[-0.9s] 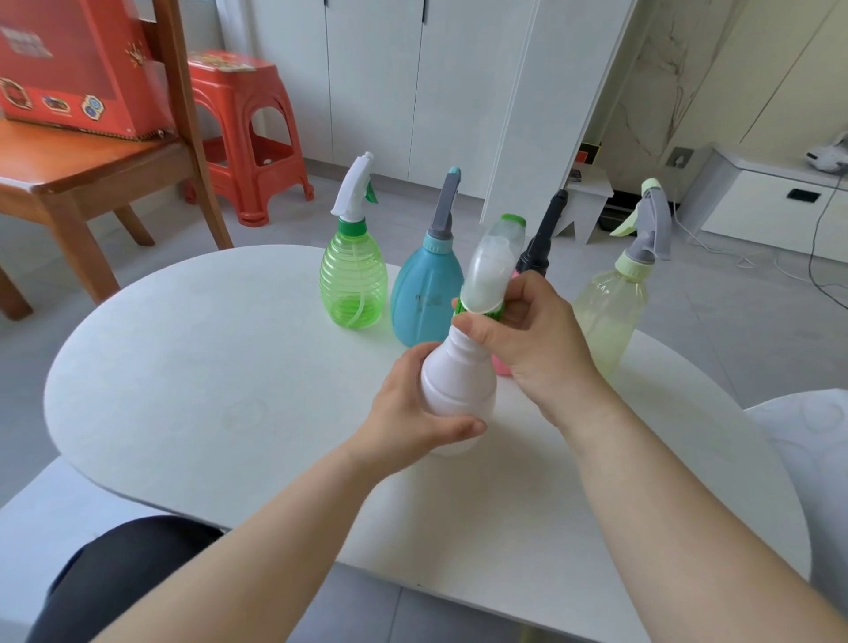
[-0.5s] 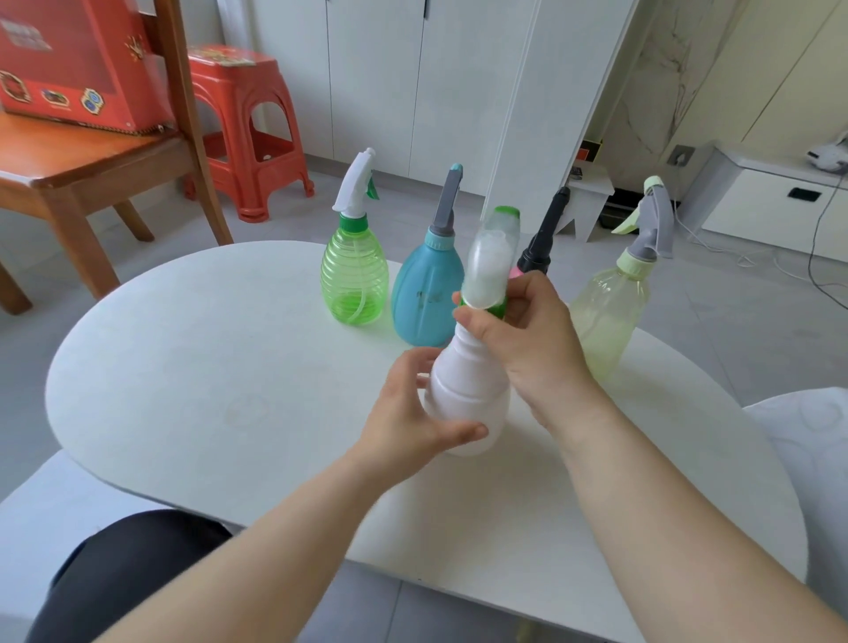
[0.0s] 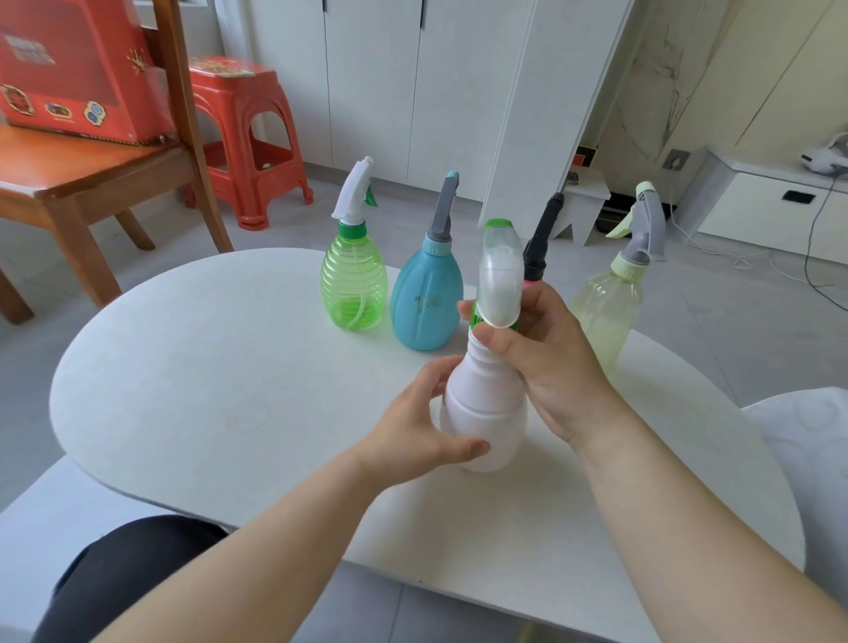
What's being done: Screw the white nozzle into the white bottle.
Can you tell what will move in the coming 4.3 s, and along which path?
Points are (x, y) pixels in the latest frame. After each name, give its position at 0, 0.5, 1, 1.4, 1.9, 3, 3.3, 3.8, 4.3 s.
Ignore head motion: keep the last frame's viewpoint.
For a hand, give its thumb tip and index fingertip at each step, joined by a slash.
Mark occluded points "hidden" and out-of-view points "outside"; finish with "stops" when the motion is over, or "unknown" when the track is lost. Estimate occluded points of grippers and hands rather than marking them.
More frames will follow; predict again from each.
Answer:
white plastic bottle: (485, 403) (474, 397) (474, 403) (463, 400) (467, 399) (474, 410) (489, 413) (679, 377) (670, 360)
white spray nozzle with green collar: (498, 278) (508, 281) (510, 286) (499, 280) (504, 286) (509, 294) (543, 298) (773, 276) (741, 260)
left hand: (491, 449)/(478, 362) (482, 442)/(476, 352) (480, 455)/(477, 364) (479, 451)/(457, 363) (489, 455)/(466, 372) (484, 472)/(468, 378) (496, 483)/(452, 364) (458, 426)/(432, 381) (459, 424)/(439, 377)
right hand: (459, 331)/(484, 305) (469, 332)/(488, 303) (471, 340)/(468, 313) (444, 331)/(453, 314) (446, 318)/(449, 328) (436, 338)/(464, 315) (466, 375)/(488, 355) (677, 324)/(700, 316) (654, 319)/(688, 312)

